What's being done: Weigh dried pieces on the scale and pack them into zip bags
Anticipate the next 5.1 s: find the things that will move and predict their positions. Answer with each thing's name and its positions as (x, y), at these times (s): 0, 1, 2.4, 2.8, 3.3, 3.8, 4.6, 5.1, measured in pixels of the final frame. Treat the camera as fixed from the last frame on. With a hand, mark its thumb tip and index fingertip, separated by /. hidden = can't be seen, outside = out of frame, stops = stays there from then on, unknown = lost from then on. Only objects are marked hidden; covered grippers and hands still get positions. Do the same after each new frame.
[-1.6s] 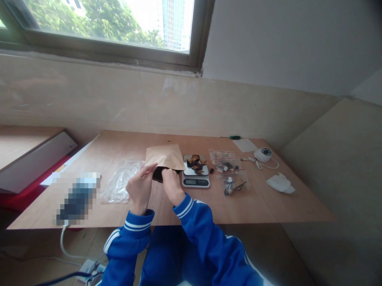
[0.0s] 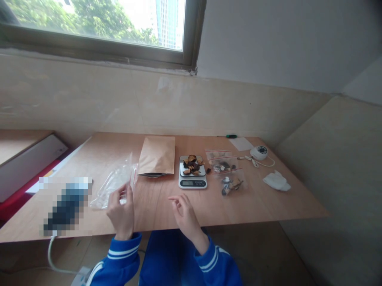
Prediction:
clear zip bag with red seal: (119, 180) (180, 189) (173, 192) (170, 193) (170, 186) (172, 186) (167, 182) (169, 183)
handful of dried peel pieces: (192, 170) (192, 170) (192, 170) (191, 170) (193, 167) (179, 182) (167, 188) (171, 191)
handful of dried peel pieces: (192, 160) (192, 160) (192, 160) (192, 160) (192, 160) (192, 160) (190, 163) (176, 173)
left hand: (132, 188)/(129, 185) (161, 197)/(163, 193) (166, 195)/(167, 192) (164, 195)/(163, 191) (168, 188)/(166, 183) (171, 187)/(170, 181) (156, 186)/(156, 181) (159, 182)/(159, 177)
right hand: (175, 203)/(169, 200) (176, 192)/(181, 196) (190, 174)/(191, 168) (188, 173)/(187, 167) (190, 167)/(188, 165) (175, 176)/(179, 184) (183, 166)/(183, 160) (167, 177)/(165, 168)

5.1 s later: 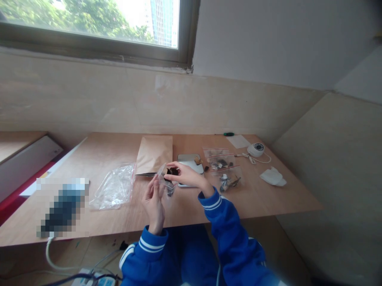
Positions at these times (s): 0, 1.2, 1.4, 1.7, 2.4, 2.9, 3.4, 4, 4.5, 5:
clear zip bag with red seal: (167, 181) (173, 188) (170, 193) (174, 185) (163, 191) (176, 193) (182, 202) (174, 201) (176, 204) (173, 206)
handful of dried peel pieces: (169, 189) (170, 198) (169, 201) (168, 195) (155, 196) (168, 196) (170, 199) (171, 203) (172, 207) (168, 207)
handful of dried peel pieces: (174, 171) (175, 189) (174, 194) (175, 191) (164, 194) (178, 194) (178, 197) (178, 200) hidden hidden
left hand: (157, 181)/(157, 176) (158, 180)/(162, 175) (163, 179)/(168, 175) (151, 177)/(167, 172) (148, 182)/(153, 182) (157, 189)/(159, 188) (176, 198)/(176, 195) (167, 196)/(167, 193) (170, 197)/(168, 195) (174, 199)/(171, 195)
right hand: (164, 175)/(163, 167) (186, 168)/(179, 162) (182, 184)/(175, 174) (191, 173)/(189, 174) (190, 180)/(187, 180) (203, 182)/(200, 183) (182, 197)/(180, 193) (179, 189)/(176, 193) (176, 197)/(173, 192) (181, 191)/(176, 196)

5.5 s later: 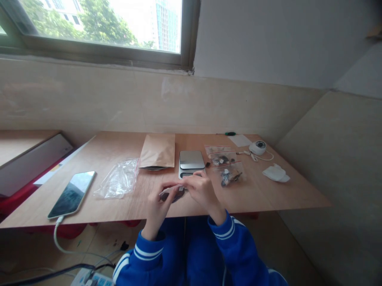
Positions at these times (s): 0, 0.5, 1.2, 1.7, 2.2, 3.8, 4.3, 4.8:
brown kraft paper pouch: (158, 152) (158, 152) (158, 152) (158, 152) (158, 149) (164, 164) (162, 161) (165, 155)
clear zip bag with red seal: (174, 193) (179, 192) (233, 180) (233, 173) (232, 169) stops
handful of dried peel pieces: (169, 196) (174, 196) (225, 186) (226, 174) stops
handful of dried peel pieces: hidden (189, 191) (243, 186) (241, 176) (239, 171) stops
left hand: (175, 188)/(174, 185) (170, 187)/(171, 186) (173, 184)/(181, 188) (146, 175)/(148, 164) (148, 160)/(152, 157) (164, 179)/(167, 174) (158, 170)/(161, 167) (153, 153)/(154, 152)
right hand: (184, 180)/(177, 184) (189, 185)/(186, 186) (245, 170)/(242, 169) (221, 177)/(228, 167) (209, 167)/(204, 163) (150, 174)/(144, 170) (165, 177)/(157, 175) (198, 157)/(189, 146)

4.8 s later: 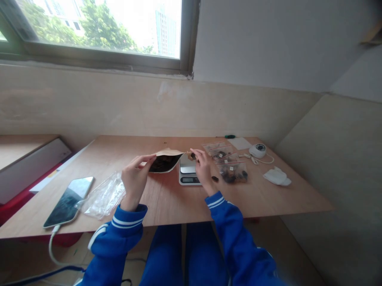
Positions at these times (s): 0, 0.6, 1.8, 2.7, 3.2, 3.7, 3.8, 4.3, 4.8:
brown kraft paper pouch: (165, 160) (164, 161) (165, 166) (162, 169) (162, 168) (163, 167) (163, 166) (161, 159) (159, 160)
left hand: (153, 158)/(154, 157) (152, 162)/(153, 160) (156, 169)/(156, 166) (158, 183)/(161, 176) (156, 182)/(158, 176) (159, 181)/(162, 175) (159, 180)/(162, 174) (157, 170)/(158, 165) (153, 171)/(155, 167)
right hand: (198, 161)/(189, 150) (195, 156)/(194, 151) (197, 179)/(186, 175) (157, 176)/(145, 170) (162, 186)/(158, 181) (169, 188)/(164, 184) (168, 186)/(163, 180) (196, 172)/(195, 164) (191, 170)/(189, 159)

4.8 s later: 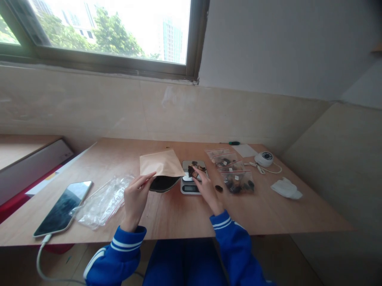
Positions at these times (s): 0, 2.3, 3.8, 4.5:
brown kraft paper pouch: (161, 168) (167, 176) (158, 165) (159, 165)
left hand: (154, 178)/(156, 174) (160, 192)/(162, 185) (144, 173)/(145, 169) (146, 173)/(146, 169)
right hand: (194, 177)/(191, 166) (157, 184)/(152, 178) (191, 185)/(185, 175) (196, 217)/(190, 226)

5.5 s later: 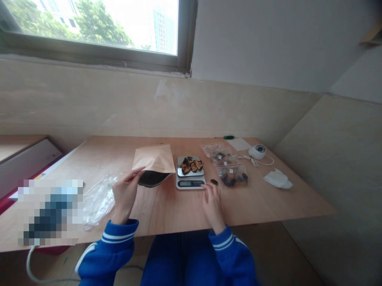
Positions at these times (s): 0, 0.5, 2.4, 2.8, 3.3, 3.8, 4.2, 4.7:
clear zip bag with red seal: hidden hidden hidden (104, 196) (111, 194) (152, 189) (163, 196) (166, 188)
small dark dried piece: (214, 182) (203, 169) hidden hidden hidden hidden hidden hidden
left hand: (142, 171)/(142, 167) (142, 172)/(143, 168) (147, 184)/(149, 178) (147, 170)/(149, 167) (119, 195)/(119, 194) (150, 203)/(151, 195) (149, 199)/(151, 189) (158, 180)/(160, 180)
right hand: (206, 194)/(200, 187) (208, 176)/(202, 172) unknown

